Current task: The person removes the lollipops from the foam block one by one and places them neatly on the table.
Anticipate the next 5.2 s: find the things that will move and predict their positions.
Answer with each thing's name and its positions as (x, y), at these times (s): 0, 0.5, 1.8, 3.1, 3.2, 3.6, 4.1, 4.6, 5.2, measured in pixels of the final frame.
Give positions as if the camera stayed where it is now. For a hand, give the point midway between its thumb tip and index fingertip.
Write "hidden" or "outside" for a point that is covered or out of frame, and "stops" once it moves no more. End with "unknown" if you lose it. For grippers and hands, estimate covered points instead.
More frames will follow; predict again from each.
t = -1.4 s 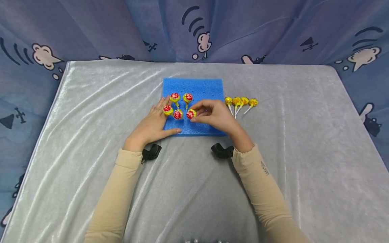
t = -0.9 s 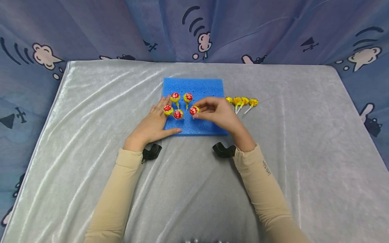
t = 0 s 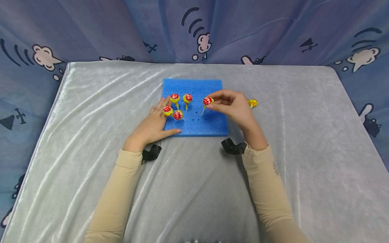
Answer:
yellow and red wrapped lollipop: (208, 102) (224, 96) (261, 92) (265, 105) (264, 105) (261, 105) (261, 102) (262, 105) (261, 106)
right hand: (215, 103) (229, 97) (267, 92) (273, 104) (272, 104) (271, 104) (271, 101) (268, 104) (267, 106)

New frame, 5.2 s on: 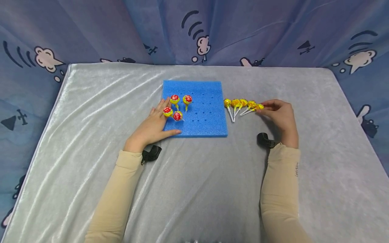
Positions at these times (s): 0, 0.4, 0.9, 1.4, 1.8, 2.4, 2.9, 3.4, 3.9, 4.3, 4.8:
left hand: (180, 126) (181, 124) (181, 124) (181, 124) (181, 123) (181, 123) (181, 123) (182, 123) (182, 119) stops
right hand: (266, 107) (266, 106) (265, 107) (266, 107) (267, 106) (266, 96) (241, 93) (218, 98) (202, 103) (196, 102) (195, 102)

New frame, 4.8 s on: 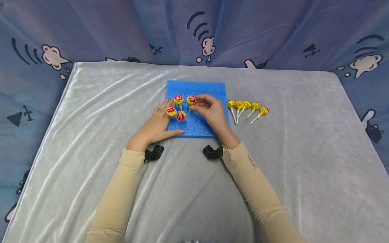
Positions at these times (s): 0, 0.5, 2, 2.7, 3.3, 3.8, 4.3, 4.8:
yellow and red wrapped lollipop: (191, 101) (192, 101) (219, 99) (238, 116) (234, 122) stops
left hand: (186, 118) (185, 118) (184, 126) stops
right hand: (198, 103) (198, 101) (225, 99) (244, 116) (242, 122) (246, 123) (248, 119) (236, 112)

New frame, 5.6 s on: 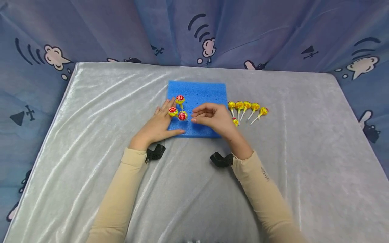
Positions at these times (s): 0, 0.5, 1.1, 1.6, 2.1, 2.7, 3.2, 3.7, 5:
yellow and red wrapped lollipop: (182, 116) (182, 116) (182, 116) (187, 114) (189, 113) (189, 113) (192, 110) (206, 100) (243, 122)
right hand: (199, 116) (193, 115) (189, 117) (194, 114) (195, 114) (195, 113) (198, 111) (213, 101) (250, 120)

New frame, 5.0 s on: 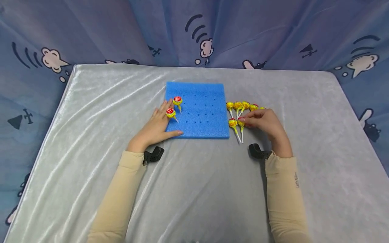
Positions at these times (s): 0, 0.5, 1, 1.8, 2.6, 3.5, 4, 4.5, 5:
yellow and red wrapped lollipop: (177, 101) (177, 101) (177, 101) (177, 101) (178, 101) (178, 101) (182, 100) (183, 98) (205, 86)
right hand: (249, 120) (251, 119) (244, 111) (201, 103) (186, 103) (185, 100) (189, 99) (191, 98) (211, 87)

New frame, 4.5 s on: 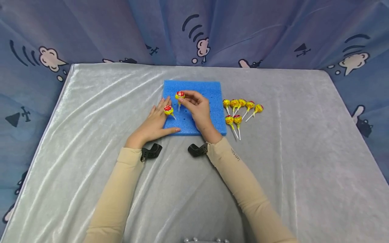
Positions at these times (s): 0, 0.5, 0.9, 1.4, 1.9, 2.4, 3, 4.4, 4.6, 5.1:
yellow and red wrapped lollipop: (180, 96) (201, 83) (211, 86) (229, 95) (245, 103) (246, 116) stops
right hand: (188, 95) (207, 84) (218, 87) (235, 95) (250, 103) (252, 115) (252, 118) (236, 103) (224, 102) (190, 109)

